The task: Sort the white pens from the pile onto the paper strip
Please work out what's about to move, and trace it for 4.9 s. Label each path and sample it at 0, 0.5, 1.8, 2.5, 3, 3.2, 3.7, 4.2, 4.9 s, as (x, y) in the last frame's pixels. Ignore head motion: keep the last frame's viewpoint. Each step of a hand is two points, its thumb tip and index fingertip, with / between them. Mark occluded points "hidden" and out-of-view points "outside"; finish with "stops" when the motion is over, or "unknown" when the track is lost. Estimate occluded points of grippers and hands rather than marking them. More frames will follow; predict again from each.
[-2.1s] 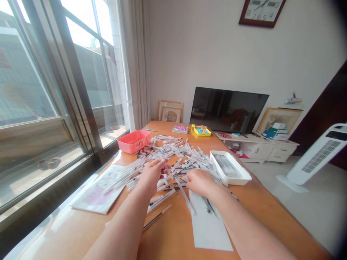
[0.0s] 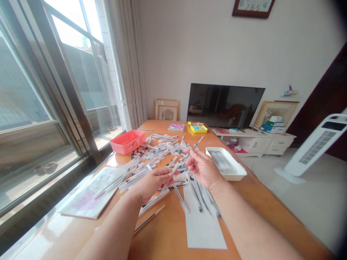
translucent white pen: (171, 174) (173, 175) (159, 167) (155, 164) (150, 163) (149, 162) (150, 161) (157, 166) (174, 178)
left hand: (175, 175)/(179, 176) (176, 175)/(180, 175) (163, 165)/(166, 164) (158, 162)/(161, 161) (153, 161)/(156, 158) (153, 161)/(155, 158) (153, 160)/(155, 159) (162, 165)/(164, 163) (180, 176)/(182, 181)
right hand: (192, 151)/(187, 152) (186, 155)/(182, 156) (173, 188)/(168, 188) (170, 191)/(169, 191) (165, 189)/(163, 192) (153, 198)/(155, 200) (146, 201)/(149, 198) (177, 173)/(176, 172) (192, 169)/(189, 166)

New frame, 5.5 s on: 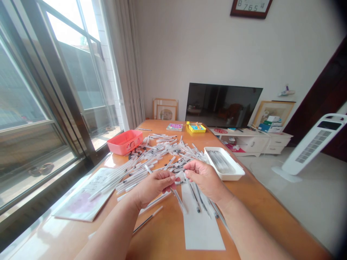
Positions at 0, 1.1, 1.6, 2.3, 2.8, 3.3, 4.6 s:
right hand: (186, 172)/(185, 170) (185, 173)/(183, 172) (184, 172)/(190, 181) (183, 172)/(192, 181) (186, 172)/(191, 181) (186, 170)/(194, 179) (188, 165)/(184, 170)

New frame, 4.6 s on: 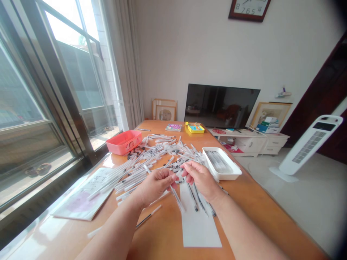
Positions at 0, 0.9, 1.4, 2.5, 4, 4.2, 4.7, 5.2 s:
translucent white pen: (177, 175) (178, 175) (177, 175) (194, 167) hidden hidden hidden hidden
left hand: (178, 175)/(177, 185) (180, 178)/(176, 183) (182, 178)/(179, 179) (177, 177)/(178, 178) (163, 159)/(164, 163) (164, 161)/(165, 159) stops
right hand: (186, 165)/(182, 170) (183, 166)/(183, 173) (181, 166)/(180, 171) (211, 154)/(209, 160) (176, 177)/(176, 172) (173, 180)/(168, 173) stops

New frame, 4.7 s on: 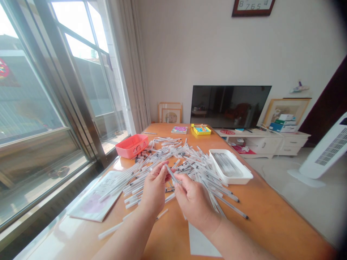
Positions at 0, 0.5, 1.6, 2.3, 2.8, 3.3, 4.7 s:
translucent white pen: (173, 177) (176, 178) (178, 172) (183, 170) (187, 170) (222, 146) hidden
left hand: (168, 165)/(169, 163) (168, 166)/(170, 162) (169, 166)/(168, 164) (175, 169)/(176, 179) (184, 175)/(185, 185) (173, 168)/(174, 174) (155, 160)/(155, 163)
right hand: (178, 186)/(173, 176) (179, 185)/(173, 176) (187, 174)/(187, 174) (197, 165)/(196, 164) (187, 170)/(185, 172) (218, 152)/(217, 159) (199, 173)/(198, 175)

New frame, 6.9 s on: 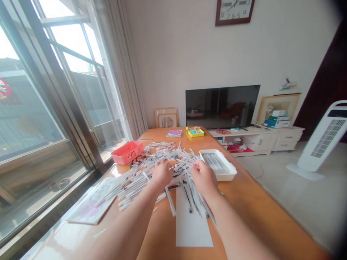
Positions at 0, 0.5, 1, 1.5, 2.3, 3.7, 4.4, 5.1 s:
translucent white pen barrel: hidden (190, 164) (182, 174) (191, 165) (192, 165) (185, 172) (180, 179) (183, 172)
thin dark pen refill: hidden hidden hidden hidden (154, 157) (158, 166) (159, 172) (162, 169)
left hand: (172, 169)/(172, 169) (172, 169)/(172, 170) (170, 177)/(168, 180) (171, 166)/(170, 167) (162, 166)/(162, 166) (154, 165)/(154, 166) (156, 170)/(157, 170) (163, 169)/(162, 169)
right hand: (194, 167)/(193, 168) (194, 166)/(191, 166) (183, 169)/(183, 176) (196, 163)/(196, 165) (195, 164)/(195, 166) (187, 175)/(183, 170) (182, 182)/(177, 181) (183, 176)/(181, 173)

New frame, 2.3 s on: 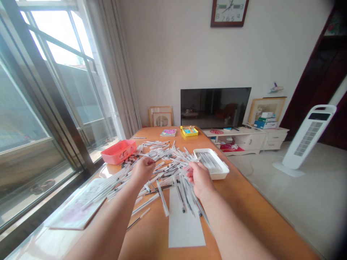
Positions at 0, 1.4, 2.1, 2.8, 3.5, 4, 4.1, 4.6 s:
translucent white pen barrel: (185, 165) (179, 172) (173, 178) (177, 172) (180, 166) (179, 165) (179, 166) (169, 173)
thin dark pen refill: (147, 157) (150, 166) (152, 173) (156, 169) hidden hidden hidden hidden
left hand: (156, 166)/(155, 165) (147, 165)/(147, 166) (149, 170)/(150, 170) (156, 169)/(155, 169) (157, 169)/(157, 170) (158, 169)/(158, 167) (159, 167)/(159, 165) (157, 165)/(156, 164)
right hand: (189, 163)/(189, 165) (181, 174)/(177, 169) (175, 182)/(171, 180) (177, 176)/(174, 173) (179, 170)/(178, 172) (180, 170)/(180, 174) (179, 172)/(179, 175) (171, 179)/(167, 172)

